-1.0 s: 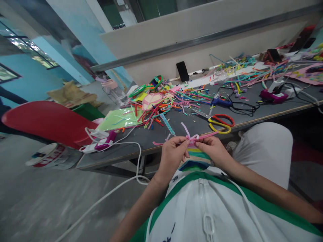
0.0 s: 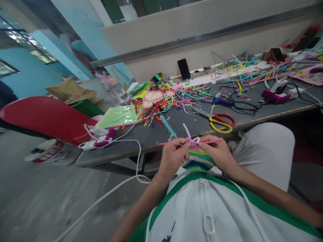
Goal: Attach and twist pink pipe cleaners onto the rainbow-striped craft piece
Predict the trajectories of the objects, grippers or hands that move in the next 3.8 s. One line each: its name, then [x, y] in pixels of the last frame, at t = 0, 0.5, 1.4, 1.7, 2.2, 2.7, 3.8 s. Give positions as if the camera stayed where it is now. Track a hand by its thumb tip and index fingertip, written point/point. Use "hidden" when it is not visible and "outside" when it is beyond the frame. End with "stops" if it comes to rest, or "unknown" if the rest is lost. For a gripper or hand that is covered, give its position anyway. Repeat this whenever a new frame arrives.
left hand: [192, 142]/[192, 144] [191, 144]/[191, 146] [195, 149]/[195, 152] [195, 149]/[195, 154] [193, 146]/[193, 150] [193, 146]/[193, 151] [187, 134]/[188, 135]

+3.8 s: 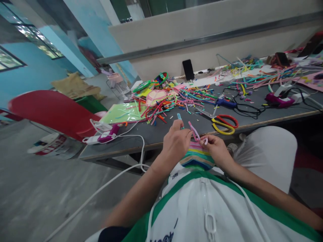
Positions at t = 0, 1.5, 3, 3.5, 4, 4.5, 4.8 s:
rainbow-striped pipe cleaner fan: [198, 156] [200, 157] [203, 154] [205, 152] [206, 154] [208, 152] [208, 151]
left hand: [192, 133]/[191, 134] [194, 131]/[193, 134] [193, 134]/[201, 127] [194, 137]/[200, 129] [199, 138]/[198, 139] [201, 141]/[200, 139] [156, 134]/[157, 127]
right hand: [199, 141]/[199, 141] [199, 143]/[200, 143] [205, 137]/[204, 138] [205, 137]/[203, 138] [205, 137]/[203, 138] [207, 138]/[203, 138] [212, 130]/[211, 130]

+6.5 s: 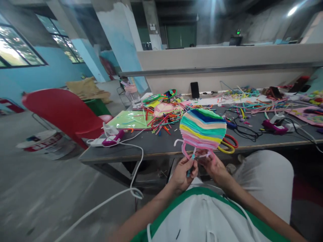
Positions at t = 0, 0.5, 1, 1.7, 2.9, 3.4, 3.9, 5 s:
rainbow-striped pipe cleaner fan: [203, 129] [192, 138] [192, 141] [193, 142] [195, 139] [194, 139] [190, 138] [192, 142]
left hand: [193, 160]/[195, 158] [198, 163]/[200, 165] [182, 164]/[180, 170] [185, 159]/[187, 159] [186, 158]/[185, 158] [187, 157]/[185, 161] [183, 156]/[180, 159] [190, 161]/[190, 162]
right hand: [213, 163]/[206, 149] [198, 158]/[196, 154] [195, 158]/[197, 158] [193, 156]/[193, 160] [196, 158]/[196, 163] [195, 158]/[196, 164] [198, 157]/[197, 156] [200, 158]/[198, 158]

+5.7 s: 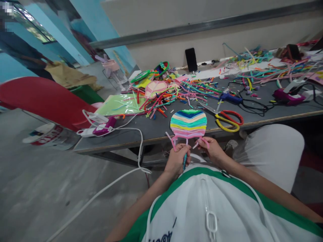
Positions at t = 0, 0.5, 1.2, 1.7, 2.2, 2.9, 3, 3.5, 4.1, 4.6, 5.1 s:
left hand: [191, 145]/[189, 148] [190, 145]/[188, 148] [182, 146]/[183, 148] [173, 152]/[173, 152] [185, 144]/[183, 147] [186, 145]/[184, 149] [186, 145]/[184, 149] [187, 146]/[182, 148] [188, 148]/[184, 152] stops
right hand: [198, 141]/[197, 143] [197, 142]/[196, 144] [190, 144]/[188, 144] [192, 148]/[191, 147] [192, 149]/[190, 147] [192, 150]/[193, 147] [192, 150]/[192, 147] [194, 146]/[195, 148] [193, 146]/[194, 149] stops

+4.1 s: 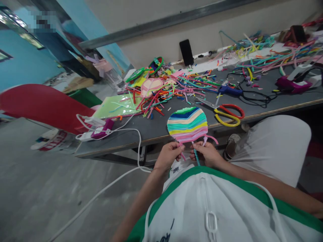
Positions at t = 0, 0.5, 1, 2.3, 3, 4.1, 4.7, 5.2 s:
rainbow-striped pipe cleaner fan: [187, 124] [188, 124] [188, 124] [173, 115] [167, 125] [170, 125] [173, 125] [187, 103]
left hand: [187, 146]/[183, 151] [187, 146]/[182, 151] [187, 146]/[183, 151] [156, 133]/[158, 138] [161, 147]/[158, 154] [156, 142]/[157, 142] [159, 140]/[160, 141] [158, 148]/[157, 145]
right hand: [192, 144]/[193, 147] [191, 144]/[193, 148] [191, 145]/[193, 148] [193, 121]/[187, 117] [186, 128]/[181, 122] [189, 120]/[183, 117] [195, 110]/[183, 114] [211, 98]/[199, 95]

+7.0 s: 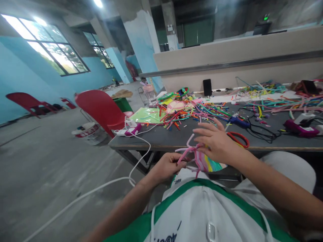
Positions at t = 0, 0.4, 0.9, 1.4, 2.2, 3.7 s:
rainbow-striped pipe cleaner fan: [209, 160] [211, 164] [208, 160] [194, 134] [200, 130] [190, 132]
left hand: [187, 164]/[189, 163] [190, 168]/[192, 168] [187, 170]/[191, 165] [182, 154]/[182, 152] [187, 152]/[191, 155] [181, 149]/[183, 148]
right hand: [200, 146]/[196, 143] [199, 151]/[197, 155] [195, 149]/[192, 154] [215, 130]/[217, 121] [208, 136]/[210, 135] [201, 134]/[199, 128]

